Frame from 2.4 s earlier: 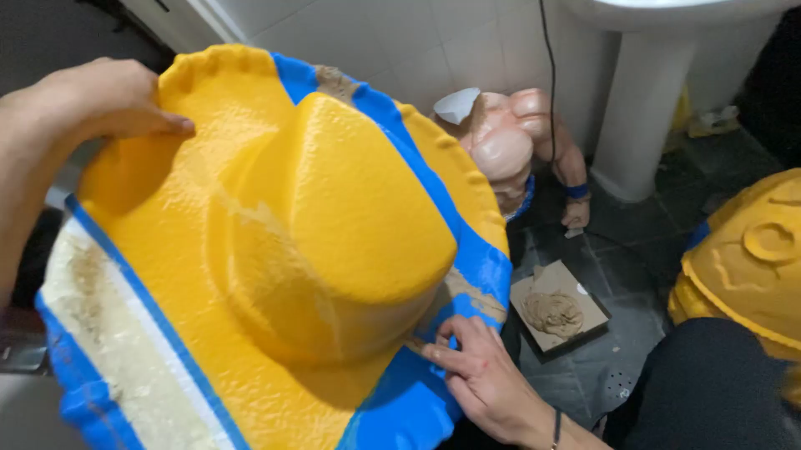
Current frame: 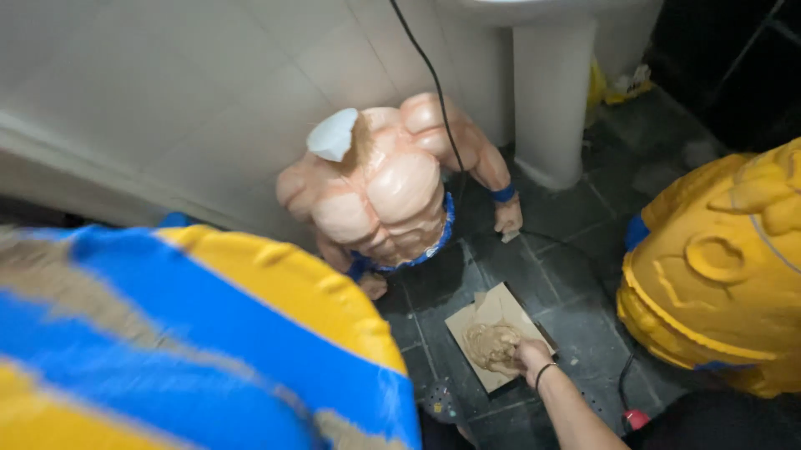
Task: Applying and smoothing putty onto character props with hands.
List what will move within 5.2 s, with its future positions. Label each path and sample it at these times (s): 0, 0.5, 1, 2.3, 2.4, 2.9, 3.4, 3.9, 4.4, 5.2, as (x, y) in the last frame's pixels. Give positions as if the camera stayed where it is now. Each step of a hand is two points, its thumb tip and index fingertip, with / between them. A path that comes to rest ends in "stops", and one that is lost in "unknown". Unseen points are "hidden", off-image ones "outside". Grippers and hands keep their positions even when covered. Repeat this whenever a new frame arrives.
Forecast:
yellow and blue cowboy hat prop: hidden hidden outside (141, 432) (145, 426) outside outside outside outside outside
right hand: (510, 343)/(508, 342) outside outside outside outside outside outside outside outside outside

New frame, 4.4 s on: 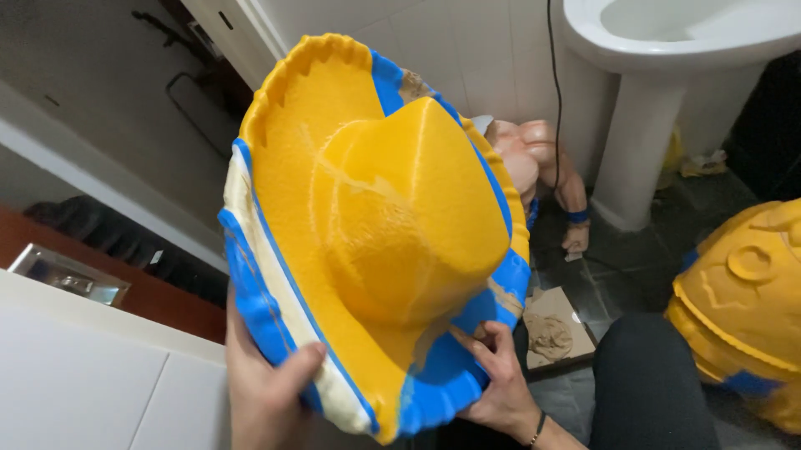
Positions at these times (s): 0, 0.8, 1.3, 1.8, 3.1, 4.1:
yellow and blue cowboy hat prop: (378, 238) (450, 163) (534, 157) (641, 37) (572, 180) (531, 186)
left hand: (319, 339)/(266, 258) (338, 247)/(327, 180) (422, 229)/(407, 161) outside (525, 276)/(455, 201) (476, 299)/(427, 233)
right hand: (445, 391)/(454, 329) (499, 335)/(529, 283) (577, 336)/(630, 287) outside (676, 324)/(745, 297) (604, 323)/(608, 282)

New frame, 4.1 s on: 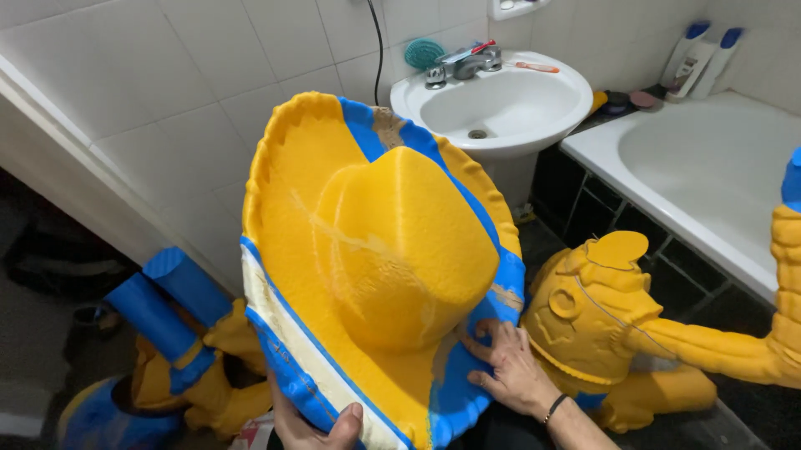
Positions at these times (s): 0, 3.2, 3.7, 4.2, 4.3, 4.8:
yellow and blue cowboy hat prop: (382, 273) (362, 287) (387, 277) stops
left hand: (351, 405)/(285, 343) (343, 410)/(269, 362) (377, 394)/(298, 348) (378, 387)/(298, 338) (378, 385)/(299, 337) (381, 381)/(304, 334)
right hand: (468, 381)/(463, 339) (487, 381)/(462, 364) (472, 380)/(453, 363) (485, 428)/(448, 403) (484, 431)/(449, 405) outside/(464, 418)

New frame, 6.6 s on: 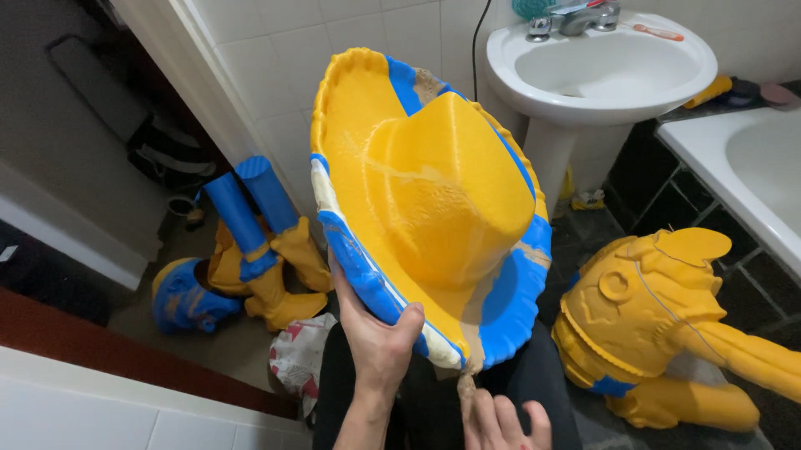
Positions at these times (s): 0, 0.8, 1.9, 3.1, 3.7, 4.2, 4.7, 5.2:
yellow and blue cowboy hat prop: (429, 210) (428, 216) (426, 218) (437, 218) (428, 219) (427, 225) stops
left hand: (414, 306)/(341, 239) (410, 300)/(339, 237) (404, 303)/(334, 248) (405, 304)/(342, 244) (393, 308)/(332, 247) (384, 307)/(333, 247) stops
right hand: (480, 406)/(476, 384) (447, 431)/(475, 374) (514, 376)/(474, 344) (499, 321)/(495, 319) (521, 258)/(520, 253) (534, 257)/(531, 247) (536, 260)/(520, 241) (536, 247)/(534, 237)

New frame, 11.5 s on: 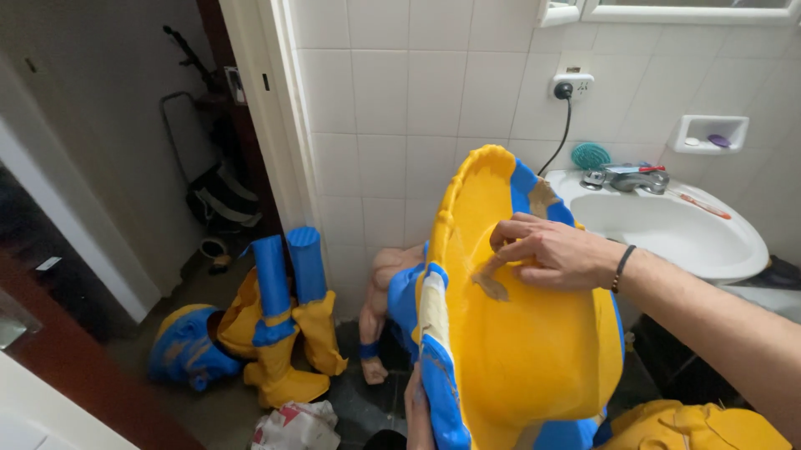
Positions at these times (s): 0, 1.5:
left hand: (414, 440)/(438, 399) (410, 398)/(418, 365)
right hand: (523, 276)/(493, 271) (614, 380)/(567, 377)

